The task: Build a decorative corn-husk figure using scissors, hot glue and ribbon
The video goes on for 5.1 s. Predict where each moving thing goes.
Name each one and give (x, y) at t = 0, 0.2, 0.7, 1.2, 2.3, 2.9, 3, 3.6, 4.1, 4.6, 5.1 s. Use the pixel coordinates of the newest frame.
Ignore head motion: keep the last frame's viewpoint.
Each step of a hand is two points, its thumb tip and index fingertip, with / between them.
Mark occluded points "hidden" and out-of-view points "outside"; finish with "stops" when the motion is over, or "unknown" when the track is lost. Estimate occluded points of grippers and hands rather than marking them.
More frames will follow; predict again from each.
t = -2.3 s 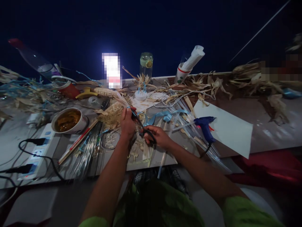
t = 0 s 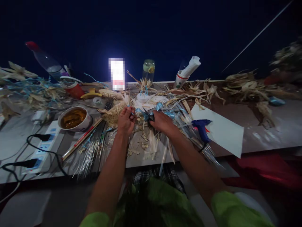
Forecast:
corn-husk flower with blue tie: (126, 103) (127, 103) (125, 102) (127, 102) (132, 103) (134, 104) (138, 101) (142, 105) (144, 106) (147, 110) (148, 108)
left hand: (132, 107)/(131, 110) (132, 107)/(131, 110) (133, 107)/(132, 107) (135, 108)/(134, 109) (136, 108)/(135, 111) (140, 111)/(138, 112) (140, 110)/(139, 109) (139, 111)/(139, 110) (140, 112)/(141, 111) (142, 112)/(141, 111) (144, 113)/(142, 113)
right hand: (151, 122)/(154, 115) (151, 119)/(153, 116) (138, 112)/(136, 116) (138, 113)/(137, 116) (139, 112)/(138, 117) (141, 115)/(139, 118) (142, 113)/(140, 117) (149, 104)/(147, 102) (153, 102)/(150, 104) (147, 105)/(149, 110) (159, 99)/(153, 100)

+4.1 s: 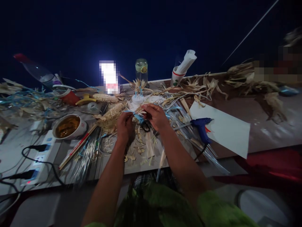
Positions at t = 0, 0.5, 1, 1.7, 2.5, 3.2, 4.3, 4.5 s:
corn-husk flower with blue tie: (137, 110) (140, 114) (140, 112) (142, 116) (139, 116) (140, 111) (144, 112) (144, 111)
left hand: (133, 116)/(134, 115) (134, 116)/(134, 115) (137, 117)/(135, 117) (138, 120)/(137, 118) (139, 120)/(137, 123) (140, 118)/(137, 122) (139, 121)/(141, 122) (138, 118)/(139, 120)
right hand: (144, 106)/(142, 108) (139, 109)/(142, 113) (150, 102)/(145, 103) (141, 110)/(143, 113) (143, 112)/(143, 114) (144, 108)/(144, 105) (143, 110)/(147, 113) (146, 105)/(145, 109)

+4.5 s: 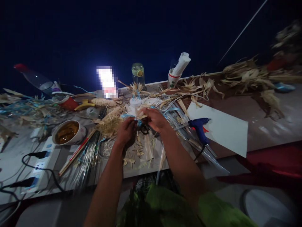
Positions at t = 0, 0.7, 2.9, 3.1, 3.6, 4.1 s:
corn-husk flower with blue tie: (141, 114) (150, 89) (133, 115) stops
left hand: (136, 122)/(136, 123) (130, 119)/(130, 116) (128, 120)/(131, 118) (128, 120)/(131, 117) (130, 121)/(133, 117) (132, 123)/(136, 118)
right hand: (143, 109)/(142, 112) (139, 97)/(141, 98) (136, 114)/(139, 118) (137, 112)/(144, 120) (138, 110)/(143, 118) (138, 113)/(139, 109)

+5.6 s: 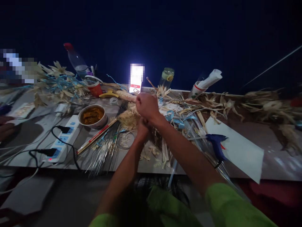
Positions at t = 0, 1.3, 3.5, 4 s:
long narrow corn husk: hidden (175, 105) (149, 117) (154, 117)
right hand: (138, 101)/(137, 102) (172, 112)/(172, 115) (160, 128)/(162, 120) (165, 116)/(164, 114)

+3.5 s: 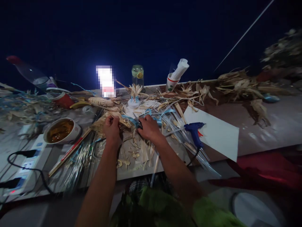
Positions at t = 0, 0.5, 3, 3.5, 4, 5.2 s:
wide corn husk leaf: hidden hidden (141, 109) (140, 121) (136, 117) (134, 116)
left hand: (118, 116)/(116, 120) (122, 117)/(122, 123) (128, 120)/(131, 117) (137, 130)/(137, 127) unknown
right hand: (137, 129)/(139, 121) (138, 118)/(138, 115) (148, 93)/(145, 91) (142, 103)/(141, 101) (134, 122)/(137, 122) (136, 120)/(140, 120)

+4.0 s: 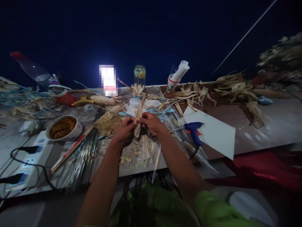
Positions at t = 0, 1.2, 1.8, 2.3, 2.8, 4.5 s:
wide corn husk leaf: (139, 115) (137, 114) (164, 107) (161, 104) stops
thin corn husk strip: hidden hidden (109, 114) (121, 114) (129, 117) (135, 114)
right hand: (136, 120)/(139, 120) (139, 117)/(142, 118) (165, 102)/(167, 107) (152, 109)/(153, 104) (136, 120)/(137, 123) (160, 105)/(158, 109)

